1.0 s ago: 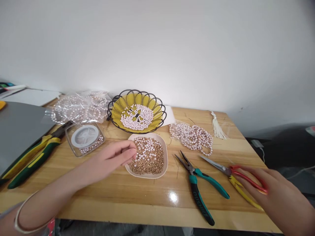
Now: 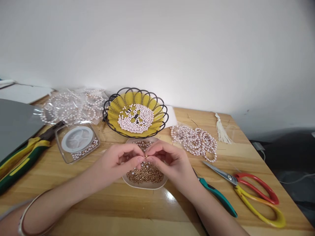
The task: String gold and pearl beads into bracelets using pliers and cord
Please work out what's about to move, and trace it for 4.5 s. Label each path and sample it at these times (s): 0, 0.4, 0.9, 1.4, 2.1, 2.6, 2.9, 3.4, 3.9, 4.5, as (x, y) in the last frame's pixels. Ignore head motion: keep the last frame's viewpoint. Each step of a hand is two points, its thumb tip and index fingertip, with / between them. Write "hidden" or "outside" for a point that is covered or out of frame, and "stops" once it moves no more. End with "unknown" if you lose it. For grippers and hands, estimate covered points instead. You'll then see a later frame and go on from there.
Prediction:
short wire strung with pearl and gold beads: (145, 158) (145, 161) (147, 165) (142, 157) (139, 163) (146, 156) (146, 162) (146, 165) (146, 162) (140, 164)
left hand: (143, 158)/(142, 167) (142, 160)/(139, 169) (142, 161)/(142, 171) (137, 150)/(137, 159) (147, 160)/(151, 165) (144, 164)/(145, 158) (140, 155)/(141, 156) (148, 172)/(148, 168) (142, 163)/(144, 167) (144, 160)/(144, 162)
right hand: (146, 158)/(147, 160) (143, 166)/(146, 162) (145, 171)/(150, 169) (149, 159)/(148, 162) (146, 158)/(146, 159) (152, 158)/(150, 159) (150, 157)/(150, 160) (150, 156)/(150, 160) (150, 154)/(153, 160) (193, 160)/(193, 162)

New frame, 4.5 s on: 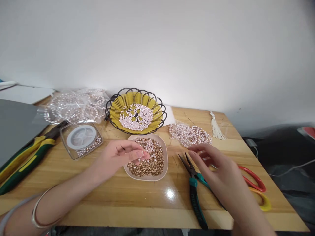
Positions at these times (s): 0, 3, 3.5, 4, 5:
teal needle-nose pliers: (194, 176) hidden hidden hidden (189, 170)
short wire strung with pearl and gold beads: (142, 157) (145, 204) (153, 228) (146, 176) (139, 153)
left hand: (146, 153)/(146, 156) (147, 209)/(141, 221) (154, 234)/outside (148, 172)/(147, 187) (139, 147)/(142, 164)

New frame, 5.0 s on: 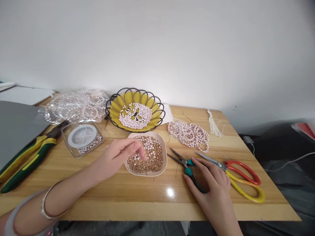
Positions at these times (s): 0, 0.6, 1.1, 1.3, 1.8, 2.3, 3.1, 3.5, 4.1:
teal needle-nose pliers: (188, 166) (188, 166) (204, 169) (189, 155) (166, 152) stops
short wire strung with pearl and gold beads: (139, 149) (145, 155) (140, 150) (139, 145) stops
left hand: (139, 144)/(142, 160) (143, 151)/(150, 162) (140, 144)/(147, 154) (138, 142)/(145, 152) (136, 143)/(148, 147) (137, 144)/(150, 141) (136, 144)/(146, 147) (135, 142)/(144, 145) (135, 144)/(144, 148)
right hand: (189, 172)/(191, 159) (193, 183)/(195, 158) (201, 177)/(199, 166) (184, 161)/(183, 149) (165, 158)/(163, 141) stops

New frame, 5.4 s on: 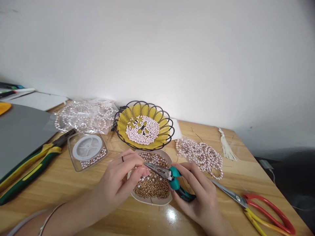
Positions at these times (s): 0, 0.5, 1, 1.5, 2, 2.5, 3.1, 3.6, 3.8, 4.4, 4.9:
teal needle-nose pliers: (173, 177) (174, 184) (180, 192) (178, 181) (176, 178) (183, 166) (185, 167) (207, 188) (213, 211) (214, 207) (215, 204)
short wire strung with pearl and gold beads: (144, 166) (145, 169) (147, 178) (147, 165) (146, 164) (146, 170) (146, 162) (148, 165) (145, 163) (126, 159) (134, 165)
left hand: (141, 166)/(146, 178) (143, 170)/(148, 179) (145, 185)/(151, 191) (147, 167)/(150, 173) (144, 164)/(146, 174) (144, 166)/(139, 179) (148, 159)/(152, 162) (149, 165)/(152, 164) (147, 163)/(149, 164) (129, 161)/(124, 161) (134, 165)/(134, 166)
right hand: (175, 182)/(171, 166) (174, 191)/(170, 171) (183, 201)/(172, 183) (181, 194)/(172, 175) (175, 189)/(172, 170) (180, 176)/(176, 161) (180, 176)/(178, 162) (208, 199)/(204, 181) (215, 221)/(213, 202) (212, 217)/(214, 201) (213, 214)/(217, 195)

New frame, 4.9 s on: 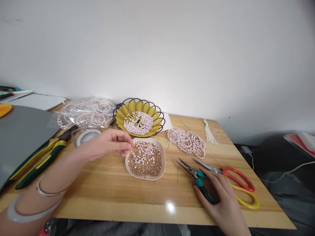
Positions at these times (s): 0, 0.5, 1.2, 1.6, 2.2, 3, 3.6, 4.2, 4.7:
teal needle-nose pliers: (198, 176) (192, 183) (166, 185) (166, 185) (174, 187) (180, 162) (180, 163) (166, 169) (167, 171)
short wire strung with pearl and gold beads: (132, 148) (143, 152) (143, 154) (143, 154) (144, 164) (149, 187) (144, 149) stops
left hand: (132, 148)/(132, 149) (144, 153)/(146, 152) (145, 153)/(146, 152) (145, 154)/(145, 152) (142, 164)/(150, 167) (149, 188)/(148, 196) (145, 150)/(150, 150) (146, 150)/(151, 147) (145, 149)/(152, 149)
right hand: (197, 184)/(199, 170) (188, 190)/(187, 176) (162, 195)/(163, 176) (162, 196)/(162, 177) (174, 198)/(172, 179) (188, 170)/(174, 166) (176, 169)/(176, 156) (165, 176)/(166, 162) (167, 175)/(168, 164)

